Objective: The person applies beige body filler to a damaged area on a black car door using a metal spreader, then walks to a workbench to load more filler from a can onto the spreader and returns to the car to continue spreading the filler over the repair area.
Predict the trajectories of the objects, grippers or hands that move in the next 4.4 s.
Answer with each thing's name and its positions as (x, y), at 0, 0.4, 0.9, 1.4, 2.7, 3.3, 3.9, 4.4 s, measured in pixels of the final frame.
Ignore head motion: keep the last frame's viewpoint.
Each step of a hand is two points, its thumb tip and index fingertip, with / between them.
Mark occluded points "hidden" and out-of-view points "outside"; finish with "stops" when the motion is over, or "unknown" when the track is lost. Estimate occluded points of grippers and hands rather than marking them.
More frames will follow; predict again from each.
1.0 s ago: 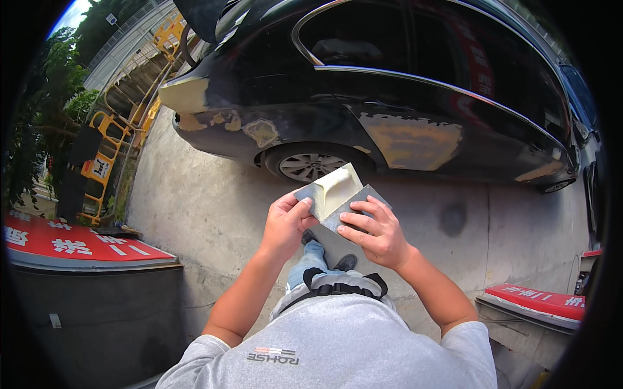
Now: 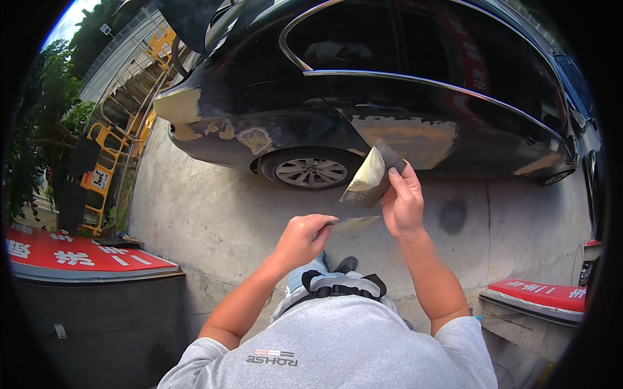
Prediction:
metal filler spreader: (352, 224) (328, 217) (334, 218) (337, 225) (392, 136) (416, 120) (417, 110) (410, 105)
metal filler spreader: (373, 175) (353, 215) (358, 203) (362, 224) (429, 141) (437, 102) (434, 102) (431, 92)
left hand: (329, 224)/(335, 214) (312, 214)/(316, 208) (331, 226)/(335, 213) (320, 221)/(323, 218) (377, 136)/(383, 129) (406, 124)/(411, 118) (401, 105)/(402, 107) (392, 98)/(395, 100)
right hand: (389, 173)/(380, 161) (381, 204)/(372, 199) (371, 190)/(362, 183) (380, 218)/(369, 211) (437, 137)/(432, 133) (450, 100)/(445, 90) (449, 101)/(440, 97) (441, 91)/(430, 86)

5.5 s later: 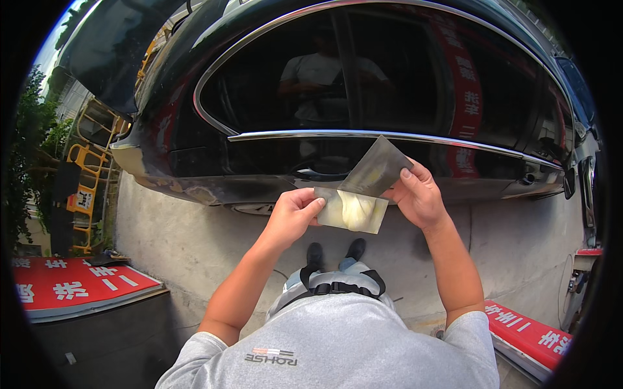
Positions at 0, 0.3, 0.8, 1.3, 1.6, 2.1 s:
metal filler spreader: (349, 210) (344, 207) (359, 240) (248, 252) (270, 260) (288, 301)
metal filler spreader: (376, 170) (391, 206) (353, 195) (316, 193) (315, 201) (316, 244)
left hand: (323, 200)/(331, 198) (320, 198)/(329, 196) (345, 213)/(353, 214) (229, 235)/(237, 230) (251, 240)/(260, 237) (277, 285)/(284, 281)
right hand: (401, 173)/(384, 155) (390, 193)/(380, 194) (357, 197)/(352, 203) (321, 185)/(322, 183) (318, 191)/(319, 189) (320, 235)/(320, 230)

